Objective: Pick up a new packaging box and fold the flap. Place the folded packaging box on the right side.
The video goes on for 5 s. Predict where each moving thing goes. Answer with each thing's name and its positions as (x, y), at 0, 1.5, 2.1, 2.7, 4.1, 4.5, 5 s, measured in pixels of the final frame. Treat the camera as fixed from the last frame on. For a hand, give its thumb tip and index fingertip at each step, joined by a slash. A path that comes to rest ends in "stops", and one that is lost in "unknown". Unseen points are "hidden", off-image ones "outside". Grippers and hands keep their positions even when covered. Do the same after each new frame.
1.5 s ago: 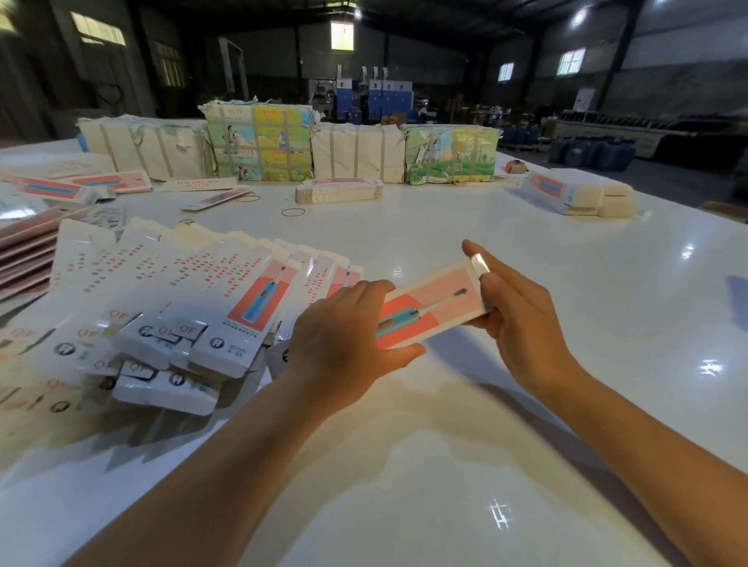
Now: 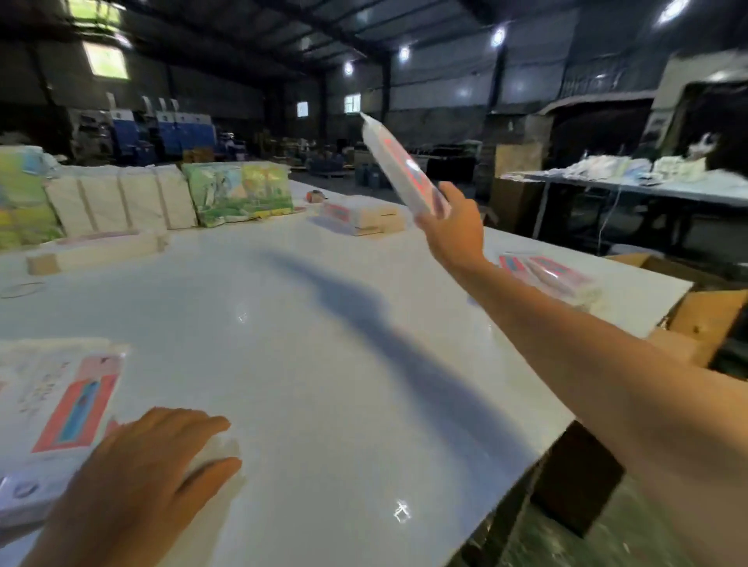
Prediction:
white and pink toothbrush box: hidden outside outside (147, 435) (141, 422) (146, 427) (140, 429)
left hand: (235, 447)/(233, 417) outside outside (201, 473)/(161, 379) (206, 425)/(161, 389) (208, 423)/(166, 375) (206, 424)/(158, 369)
right hand: (419, 211)/(432, 194) (235, 393)/(240, 404) (237, 378)/(245, 395) (258, 345)/(247, 355) (233, 337)/(272, 282) (221, 353)/(224, 357) (255, 326)/(213, 337)

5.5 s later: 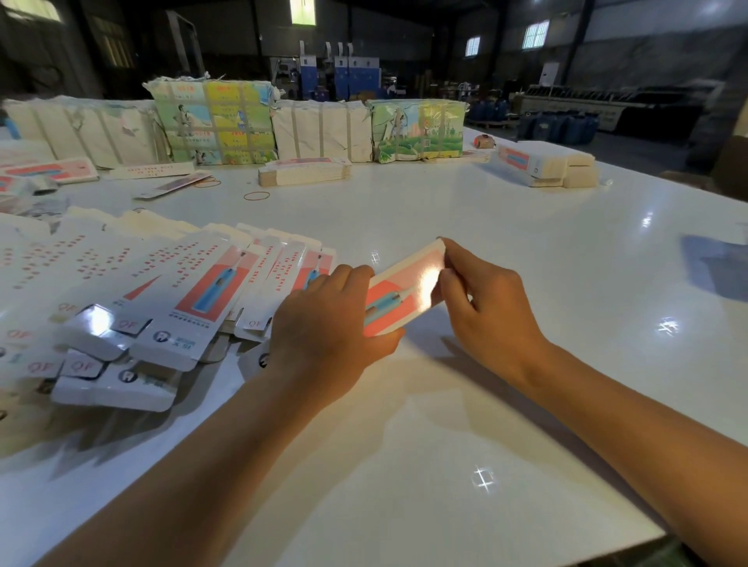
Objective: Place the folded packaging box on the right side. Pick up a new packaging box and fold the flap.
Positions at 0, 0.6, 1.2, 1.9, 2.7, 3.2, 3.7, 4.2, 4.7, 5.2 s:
white and pink toothbrush box: (374, 306) (356, 293) (659, 123) outside stops
white and pink toothbrush box: (286, 278) (286, 278) (286, 278) (286, 278) (304, 289) (309, 280) (347, 326) (368, 321) (350, 288) (367, 309)
left hand: (398, 327)/(364, 277) (371, 314)/(343, 268) (430, 353)/(422, 334) (438, 350)/(431, 341) (313, 267)/(279, 257) (302, 265)/(285, 261) (321, 296)/(338, 299) (374, 313)/(354, 295) (385, 314)/(346, 283) (401, 334)/(362, 287)
right hand: (447, 264)/(427, 272) (426, 282)/(420, 232) (532, 203)/(546, 174) outside (438, 297)/(449, 318) (439, 294)/(451, 316) (447, 302)/(435, 301) (451, 285)/(448, 296) (467, 252)/(459, 245) (440, 272)/(425, 251)

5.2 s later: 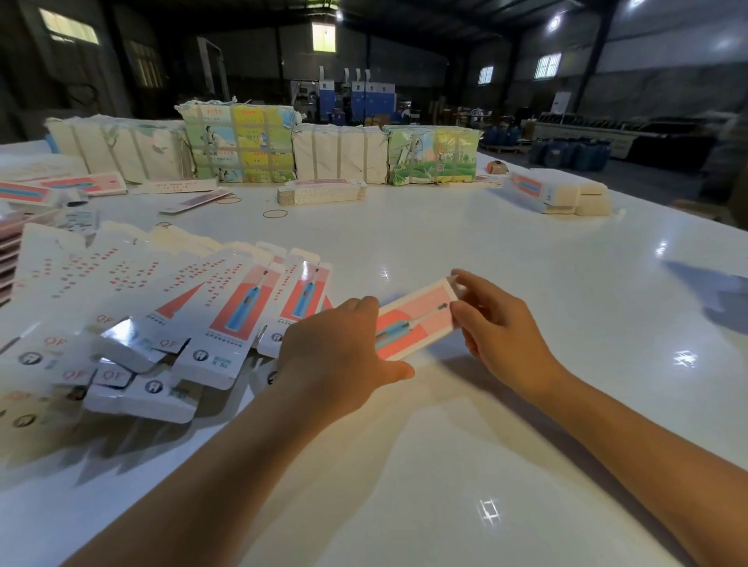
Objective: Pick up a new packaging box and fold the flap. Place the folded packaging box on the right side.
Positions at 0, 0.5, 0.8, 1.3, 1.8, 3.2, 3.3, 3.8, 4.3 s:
white and pink toothbrush box: (383, 332) (385, 337) (382, 328) (387, 336) (394, 332) (381, 330) (376, 324) (402, 309) outside
left hand: (416, 358)/(378, 309) (414, 361)/(380, 313) (410, 355)/(376, 308) (416, 357)/(383, 309) (420, 357)/(391, 303) (406, 347)/(374, 304) (401, 343)/(370, 303) (391, 352)/(374, 295) (389, 357)/(388, 338)
right hand: (455, 298)/(441, 277) (456, 307)/(442, 307) (448, 287)/(482, 241) (454, 288)/(430, 310) (471, 303)/(439, 291) (420, 333)/(424, 285) (420, 326)/(434, 264) (438, 331)/(434, 282) outside

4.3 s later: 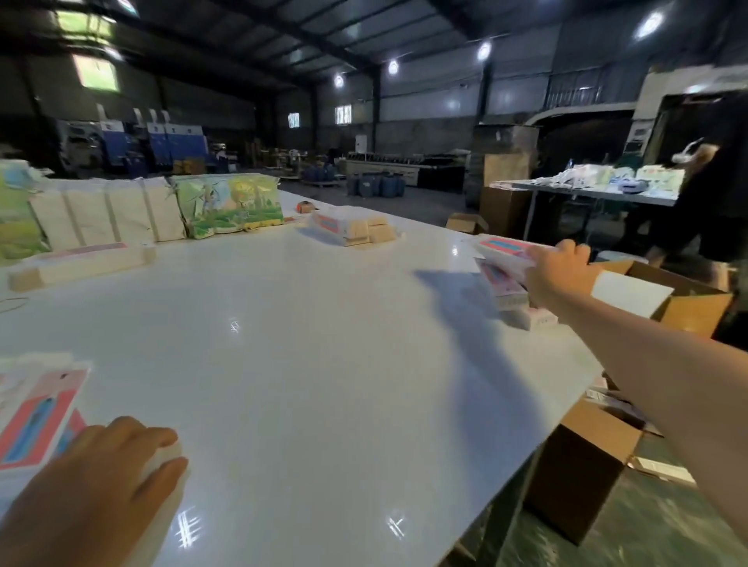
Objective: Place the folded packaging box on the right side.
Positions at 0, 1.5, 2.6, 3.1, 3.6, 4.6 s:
white and pink toothbrush box: hidden outside (128, 488) (158, 451) (139, 442) (168, 444)
left hand: (172, 461)/(171, 437) outside (125, 427)/(134, 411) (204, 464)/(157, 408) (194, 443)/(140, 426) (224, 450)/(177, 420)
right hand: (533, 266)/(536, 253) (267, 390)/(265, 406) (269, 346)/(249, 349) (267, 355)/(258, 371) (245, 365)/(232, 384) (235, 381)/(226, 383)

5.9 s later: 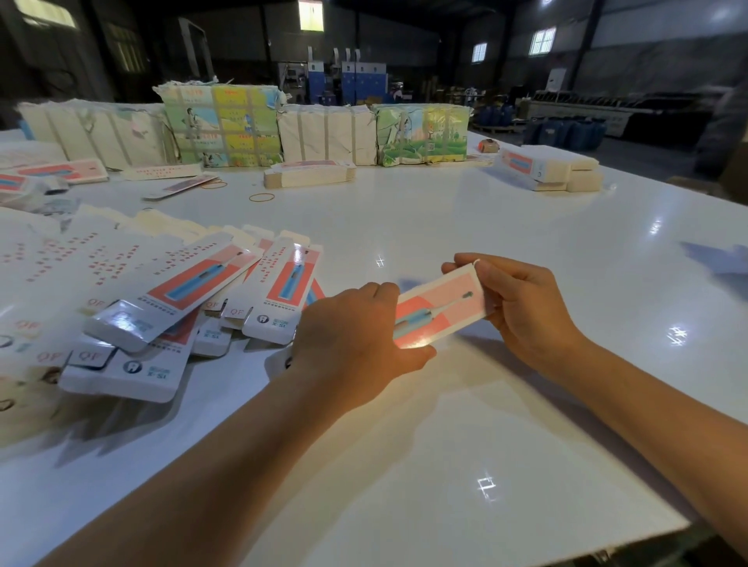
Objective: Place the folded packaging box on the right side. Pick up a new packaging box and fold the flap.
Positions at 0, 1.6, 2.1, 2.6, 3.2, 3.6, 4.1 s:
white and pink toothbrush box: (407, 318) (400, 274) hidden hidden hidden hidden hidden
white and pink toothbrush box: (181, 283) (181, 283) (181, 283) (181, 283) (181, 283) (191, 283) (308, 278)
left hand: (438, 341)/(399, 290) (398, 328)/(384, 273) unknown
right hand: (475, 261)/(455, 258) (465, 297)/(458, 254) unknown

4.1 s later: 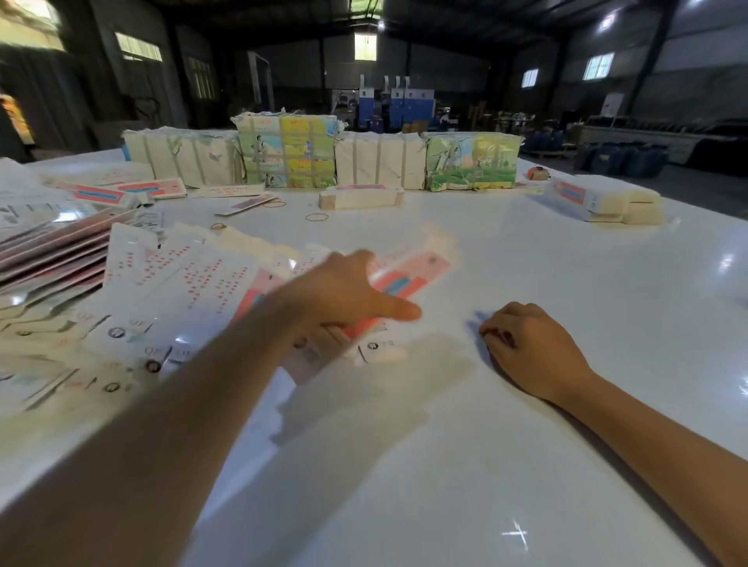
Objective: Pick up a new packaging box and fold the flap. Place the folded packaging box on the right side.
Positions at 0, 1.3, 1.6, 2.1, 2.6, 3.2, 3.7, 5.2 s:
white and pink toothbrush box: (372, 299) (419, 330) (422, 342) (423, 342) (407, 350) (414, 324) (435, 329) (410, 332)
left hand: (428, 313)/(386, 270) (448, 347)/(431, 318) (452, 363)/(438, 324) (459, 357)/(428, 316) (468, 357)/(443, 310) (453, 336)/(452, 274) (469, 331)/(471, 273) (451, 344)/(441, 286)
right hand: (492, 333)/(492, 346) (498, 302)/(487, 297) (494, 309)/(477, 313) (465, 319)/(470, 297) (469, 326)/(461, 321) (510, 306)/(504, 253) (530, 305)/(511, 245) (472, 315)/(487, 257)

